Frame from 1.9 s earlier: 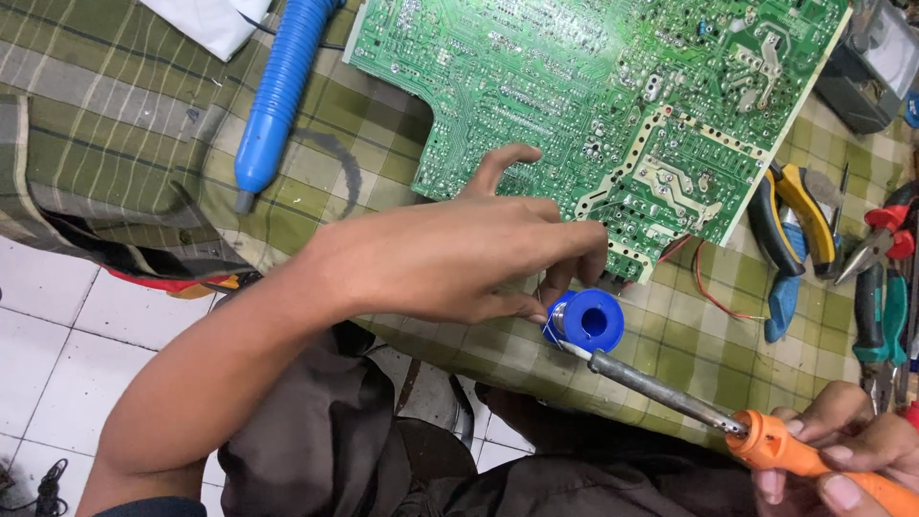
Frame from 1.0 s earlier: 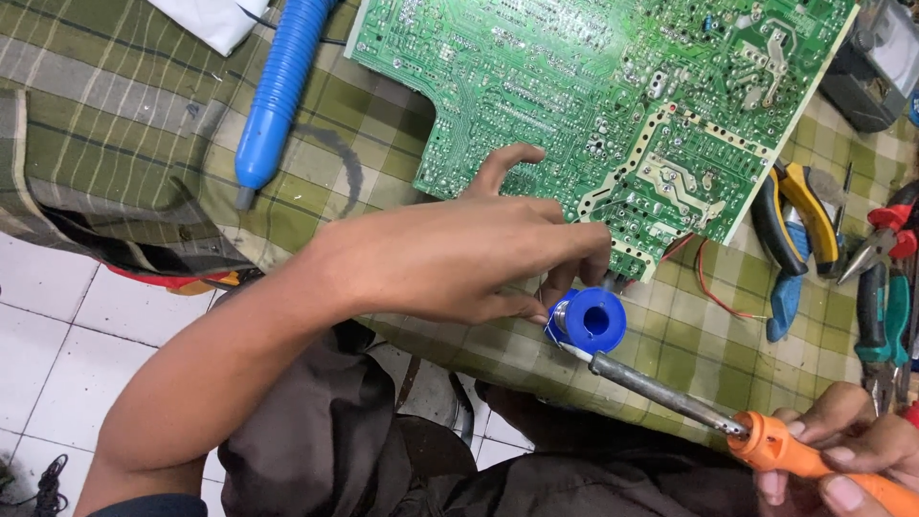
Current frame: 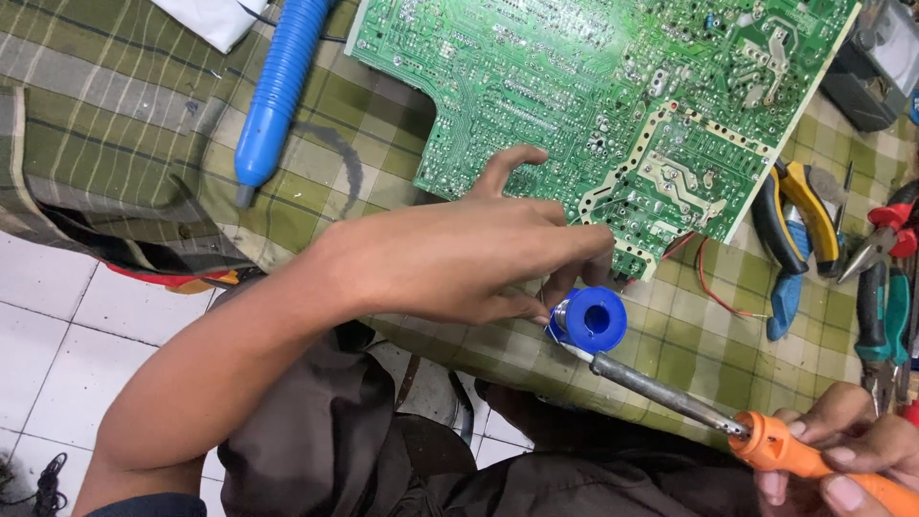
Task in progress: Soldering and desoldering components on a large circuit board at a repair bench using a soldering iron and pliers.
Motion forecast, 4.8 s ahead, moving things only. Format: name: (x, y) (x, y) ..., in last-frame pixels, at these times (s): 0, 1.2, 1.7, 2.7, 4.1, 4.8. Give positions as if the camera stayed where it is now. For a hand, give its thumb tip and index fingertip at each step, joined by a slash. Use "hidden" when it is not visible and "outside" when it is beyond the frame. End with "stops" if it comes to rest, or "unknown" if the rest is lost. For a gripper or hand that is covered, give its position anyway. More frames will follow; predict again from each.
left hand: (541, 315)/(585, 288) (550, 314)/(597, 285) (553, 313)/(613, 283) (557, 319)/(610, 276) (558, 316)/(614, 272) (557, 319)/(613, 264)
right hand: (835, 482)/(847, 467) (842, 487)/(848, 471) (837, 483)/(847, 470) (860, 458)/(820, 435) (863, 456)/(822, 436) (868, 458)/(825, 442)

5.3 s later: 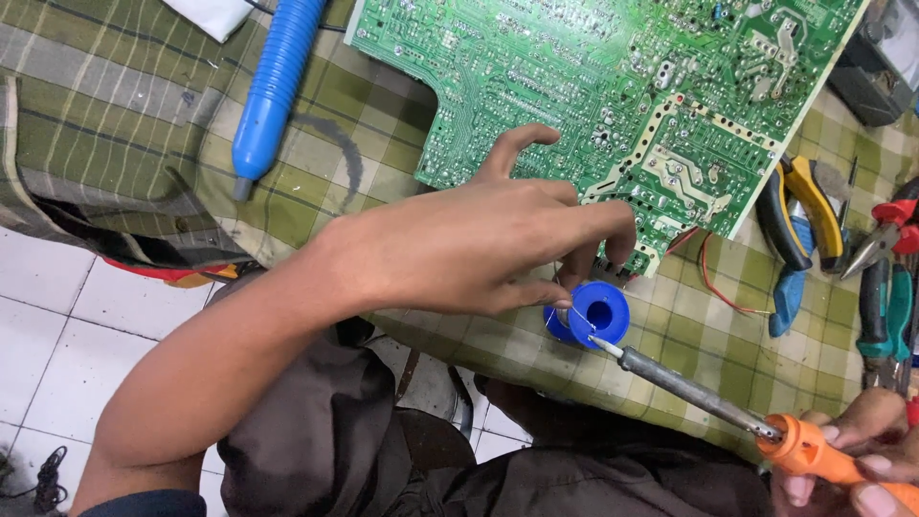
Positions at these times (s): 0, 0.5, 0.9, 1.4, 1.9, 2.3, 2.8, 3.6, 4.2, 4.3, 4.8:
soldering iron with orange handle: (785, 441) (867, 361) (848, 311) (821, 300) (808, 302) (812, 308) stops
left hand: (563, 294)/(618, 267) (614, 249)/(633, 232) (617, 226)/(631, 211) (622, 226)/(621, 205) (619, 228)/(618, 204) (623, 226)/(620, 203) stops
right hand: (874, 458)/(835, 440) (898, 397)/(867, 372) (918, 351)/outside (890, 333)/(898, 323) (874, 336)/(882, 325) (879, 341)/(892, 330) (872, 343)/(887, 333) (865, 349)/(874, 333) stops

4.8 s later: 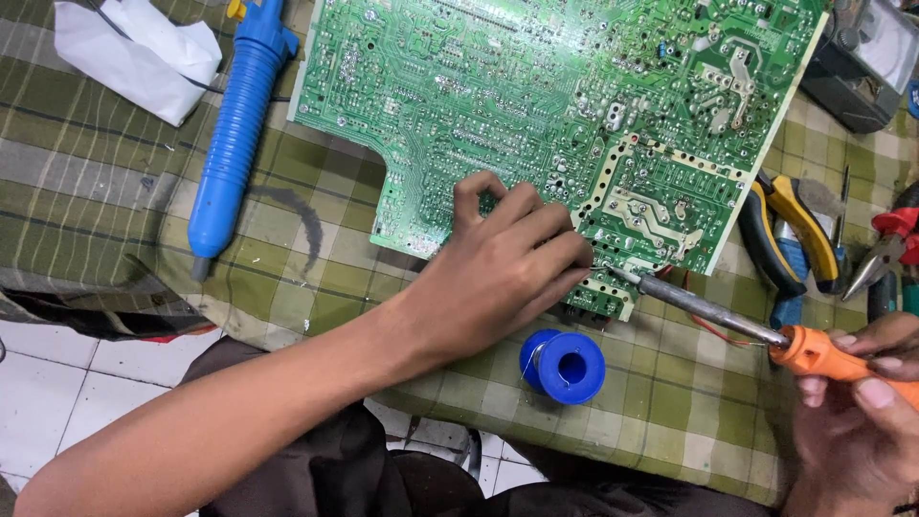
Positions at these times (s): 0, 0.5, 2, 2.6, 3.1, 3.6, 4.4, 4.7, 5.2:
soldering iron with orange handle: (797, 348) (798, 350) (795, 357) (794, 354) (790, 361) stops
left hand: (585, 276)/(574, 254) (587, 279)/(577, 257) (588, 277)/(579, 255) (589, 277)/(579, 255) (589, 279)/(579, 257) (596, 269)/(576, 255) stops
right hand: (869, 391)/(880, 368) (871, 388)/(882, 375) (871, 405)/(881, 386) (870, 404)/(880, 386) (865, 411)/(869, 397) (859, 410)/(872, 401) (854, 422)/(844, 387) (850, 422)/(834, 384) (851, 414)/(852, 396)

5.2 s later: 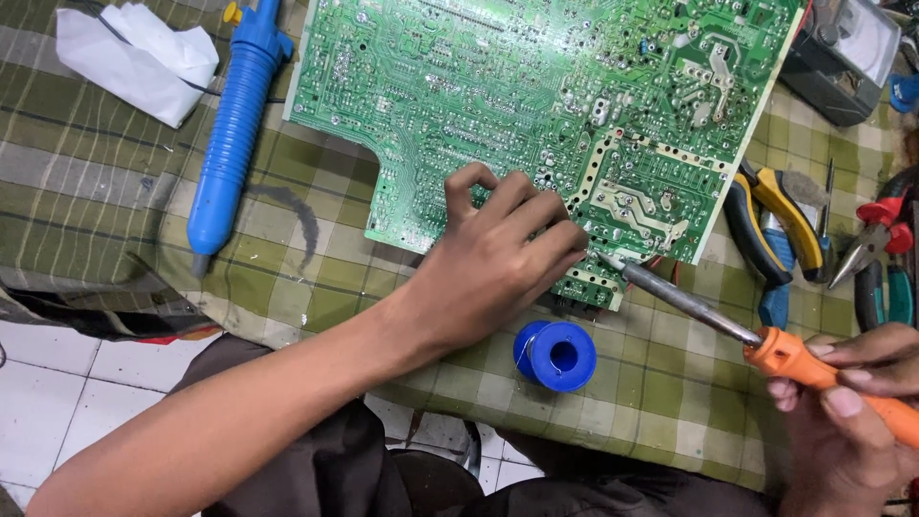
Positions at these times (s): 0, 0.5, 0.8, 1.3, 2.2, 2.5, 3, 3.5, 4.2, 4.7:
soldering iron with orange handle: (771, 350) (776, 349) (770, 351) (813, 344) (795, 347) (824, 346) (833, 349) (852, 369) (805, 362) (779, 363)
left hand: (582, 252)/(563, 241) (583, 256)/(564, 244) (582, 250)/(561, 247) (578, 264)/(562, 249) (597, 292)/(579, 246) (522, 467)/(405, 273) (488, 327)/(546, 285) (584, 240)/(589, 256) (536, 257)/(574, 270) (517, 262)/(559, 265)
right hand: (833, 395)/(834, 379) (840, 398)/(830, 363) (836, 399)/(845, 386) (878, 391)/(872, 353) (868, 399)/(875, 386) (898, 401)/(910, 389) (900, 410)/(890, 363) outside (877, 408)/(897, 405) (848, 407)/(868, 402)

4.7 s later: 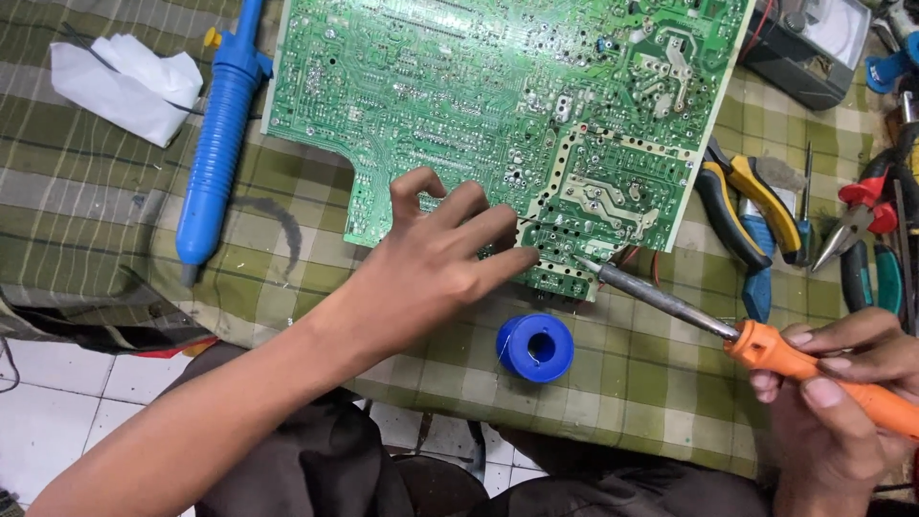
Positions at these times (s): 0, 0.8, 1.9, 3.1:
left hand: (488, 256)/(525, 257) (477, 248)/(516, 258) (480, 255)/(518, 256) (509, 245)/(511, 257)
right hand: (817, 382)/(837, 376) (801, 369)/(823, 371) (810, 381)/(837, 381) (802, 358)/(821, 365)

